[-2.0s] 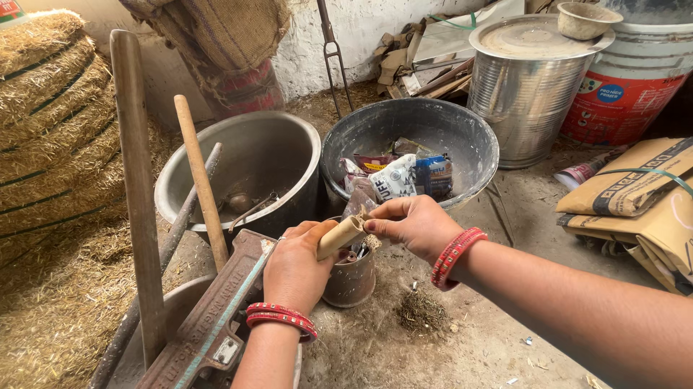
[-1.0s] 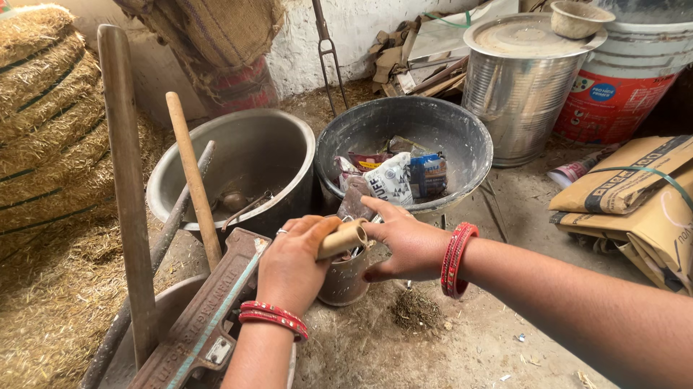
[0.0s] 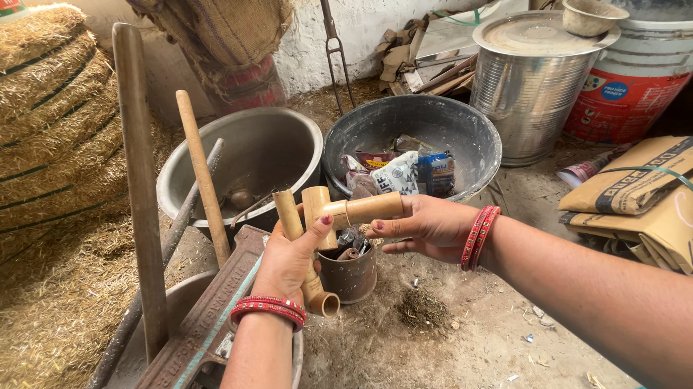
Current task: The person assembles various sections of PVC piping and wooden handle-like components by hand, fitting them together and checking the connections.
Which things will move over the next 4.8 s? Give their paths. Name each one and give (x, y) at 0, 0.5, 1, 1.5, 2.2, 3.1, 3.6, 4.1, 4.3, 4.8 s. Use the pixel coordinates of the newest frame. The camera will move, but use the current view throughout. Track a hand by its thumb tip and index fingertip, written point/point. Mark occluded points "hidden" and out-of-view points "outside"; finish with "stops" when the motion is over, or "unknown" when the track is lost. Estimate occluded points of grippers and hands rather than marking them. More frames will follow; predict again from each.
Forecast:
beige PVC pipe with elbow: (300, 251) (303, 260) (303, 253) (299, 255) (306, 254) (288, 253) (303, 254) (336, 237) (317, 238) (303, 248)
beige PVC pipe with tee fitting: (341, 213) (346, 224) (345, 217) (332, 215) (347, 221) (318, 214) (328, 218) (357, 201) (341, 203) (319, 219)
left hand: (330, 217)/(315, 207) (333, 224)/(325, 217) (332, 218)/(321, 213) (320, 218)/(309, 213) (333, 222)/(322, 212) (302, 216)/(295, 209) (315, 220)/(302, 218) (342, 202)/(334, 202) (328, 204)/(314, 200) (313, 213)/(304, 215)
right hand: (377, 225)/(361, 216) (382, 232)/(368, 236) (375, 219)/(369, 219) (387, 220)/(381, 201) (382, 245)/(362, 235) (397, 219)/(384, 205) (400, 204)/(402, 208) (407, 189)/(404, 195) (389, 176)/(381, 191) (348, 205)/(340, 205)

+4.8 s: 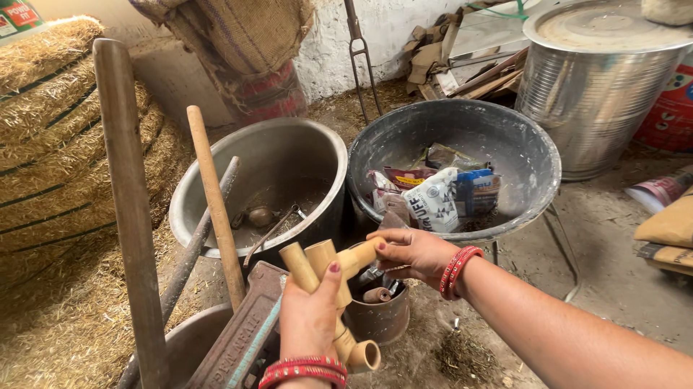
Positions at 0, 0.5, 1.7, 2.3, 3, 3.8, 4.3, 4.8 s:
beige PVC pipe with elbow: (325, 306) (333, 299) (269, 304) (252, 317) (303, 313) (307, 305) (310, 304) (319, 302)
beige PVC pipe with tee fitting: (344, 264) (342, 254) (283, 260) (266, 267) (330, 254) (358, 269) (364, 266) (372, 263)
teal-handled tool: (425, 258) (423, 254) (355, 283) (365, 285) (379, 288) stops
left hand: (337, 262)/(326, 261) (334, 253)/(325, 256) (270, 264)/(263, 266) (251, 269)/(245, 267) (296, 263)/(309, 259) (318, 263)/(329, 259) (329, 270)/(328, 247) (336, 267)/(336, 247)
right hand: (379, 244)/(369, 241) (418, 255)/(427, 236) (353, 289)/(360, 273) (362, 273)/(372, 256) (406, 228)/(392, 211) (418, 281)/(396, 263) (408, 256)/(396, 259) (402, 258)/(398, 258)

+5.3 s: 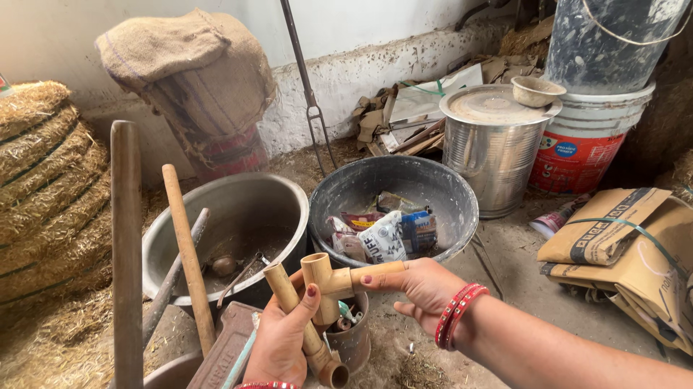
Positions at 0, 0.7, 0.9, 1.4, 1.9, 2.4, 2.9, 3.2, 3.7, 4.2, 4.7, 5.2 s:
beige PVC pipe with elbow: (302, 324) (296, 326) (297, 327) (295, 328) (296, 327) (314, 315) (306, 320) (297, 327) (289, 328) (317, 344) (329, 343) (335, 340)
beige PVC pipe with tee fitting: (343, 282) (337, 283) (337, 283) (332, 283) (339, 277) (333, 269) (325, 275) (318, 278) (310, 279) (340, 296) (362, 320) (378, 319)
brown sandpaper scrap: hidden hidden hidden hidden hidden hidden hidden hidden (380, 255) (395, 241) (400, 271) (403, 296)
left hand: (314, 283)/(315, 269) (306, 286)/(309, 268) (307, 285)/(309, 268) (299, 283)/(306, 278) (298, 279)/(310, 277) (318, 274)/(308, 264) (302, 276)/(308, 273) (293, 280)/(298, 274) (285, 284)/(290, 281) (336, 305)/(317, 288) (366, 338)/(344, 305) (376, 339)/(366, 301)
right hand: (367, 278)/(363, 277) (372, 279)/(367, 277) (373, 281)/(371, 277) (374, 294)/(379, 272) (377, 281)/(385, 264) (380, 257)/(380, 264) (376, 266)/(379, 264) (377, 263)/(377, 269) (390, 246)/(395, 248) (398, 251)/(388, 228) (412, 283)/(398, 266) (403, 308)/(401, 296)

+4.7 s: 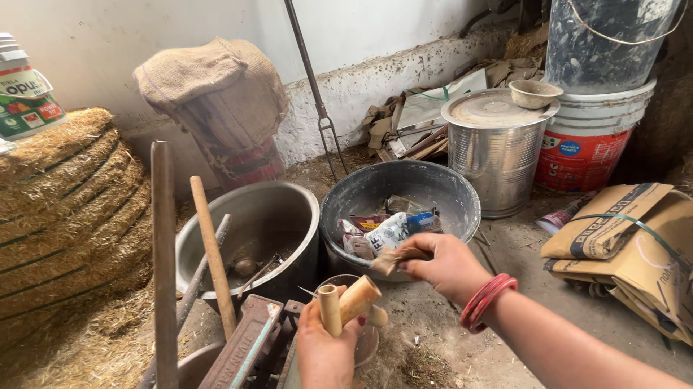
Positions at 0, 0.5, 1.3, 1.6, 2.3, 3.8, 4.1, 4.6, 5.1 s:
beige PVC pipe with elbow: (332, 322) (336, 317) (340, 298) (342, 299) (316, 317) (331, 301) (330, 307) (329, 307) (308, 301)
beige PVC pipe with tee fitting: (361, 303) (372, 300) (370, 283) (372, 282) (345, 280) (370, 287) (369, 291) (365, 282) (338, 275)
brown sandpaper scrap: (392, 259) (393, 280) hidden hidden (409, 237) hidden (404, 288) (399, 273) (401, 260)
left hand: (364, 317)/(345, 290) (370, 317)/(363, 285) (371, 301)/(357, 269) (377, 295)/(363, 270) (344, 288)/(331, 266) (363, 290)/(354, 271) (362, 293)/(353, 274) (359, 284)/(350, 266) (332, 274)/(318, 260)
right hand: (402, 269)/(390, 255) (393, 290)/(392, 280) (390, 266)/(382, 259) (393, 264)/(392, 255) (420, 249)/(426, 249) (378, 310)/(371, 287) (394, 309)/(377, 292) (396, 284)/(378, 273) (415, 252)/(405, 256)

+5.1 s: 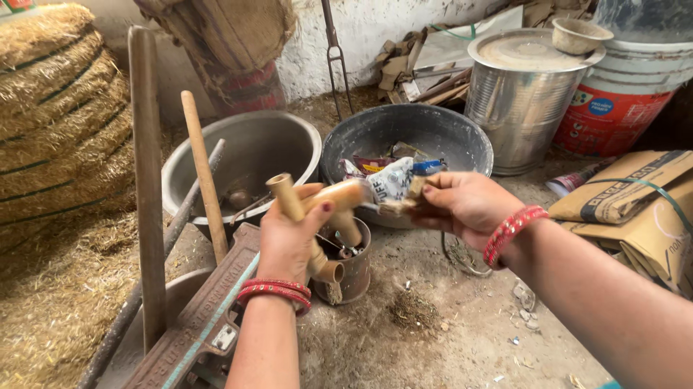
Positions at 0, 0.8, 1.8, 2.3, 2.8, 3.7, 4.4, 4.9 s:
beige PVC pipe with elbow: (303, 229) (332, 234) (336, 232) (346, 227) (388, 159) (375, 198) (359, 199) (359, 190)
beige PVC pipe with tee fitting: (337, 205) (349, 200) (323, 210) (325, 202) (305, 226) (284, 224) (288, 229) (289, 227)
left hand: (331, 203)/(317, 188) (323, 204)/(304, 200) (318, 200)/(312, 204) (304, 188)/(303, 197) (266, 223)/(287, 224) (246, 219)/(269, 219) (264, 214)/(278, 220) (260, 216)/(273, 222)
right hand: (423, 190)/(411, 193) (362, 216)/(365, 209) (392, 222)/(387, 213) (371, 235)/(381, 249) (404, 199)/(417, 173) (398, 211)/(396, 179) (394, 203)/(386, 171) (399, 201)/(390, 166)

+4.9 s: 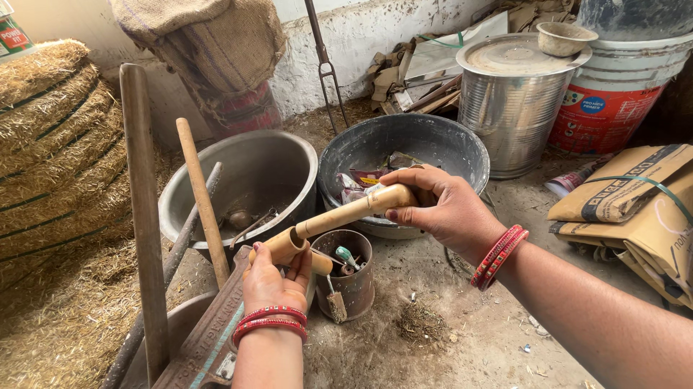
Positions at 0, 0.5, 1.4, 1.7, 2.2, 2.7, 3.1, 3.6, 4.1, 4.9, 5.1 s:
beige PVC pipe with elbow: (352, 212) (345, 231) (331, 229) (322, 235) (313, 233) (324, 238) (315, 240) (319, 235) (324, 221) (331, 229) (335, 235)
beige PVC pipe with tee fitting: (286, 250) (297, 246) (322, 231) (326, 236) (315, 232) (325, 236) (323, 239) (324, 236) (334, 220) (340, 220) (337, 215)
brown sandpaper scrap: hidden hidden (394, 264) (391, 267) (383, 239) (383, 250) (384, 260) (384, 272) (400, 260) (460, 363) (460, 363)
left hand: (256, 241)/(269, 246) (268, 235)/(281, 241) (297, 223)/(302, 223) (291, 224)/(309, 224) (268, 234)/(295, 223) (279, 233)/(308, 224) (282, 225)/(300, 225) (285, 226)/(302, 226) (287, 214)/(303, 203) (296, 222)/(317, 216) (311, 219)/(325, 223)
right hand: (392, 220)/(381, 186) (377, 242)/(364, 210) (368, 231)/(370, 222) (368, 231)/(362, 233) (376, 258)/(365, 199) (378, 260)/(360, 222) (369, 264)/(356, 223) (364, 221)/(364, 246) (387, 201)/(375, 246) (374, 247)/(371, 207) (377, 250)/(362, 206)

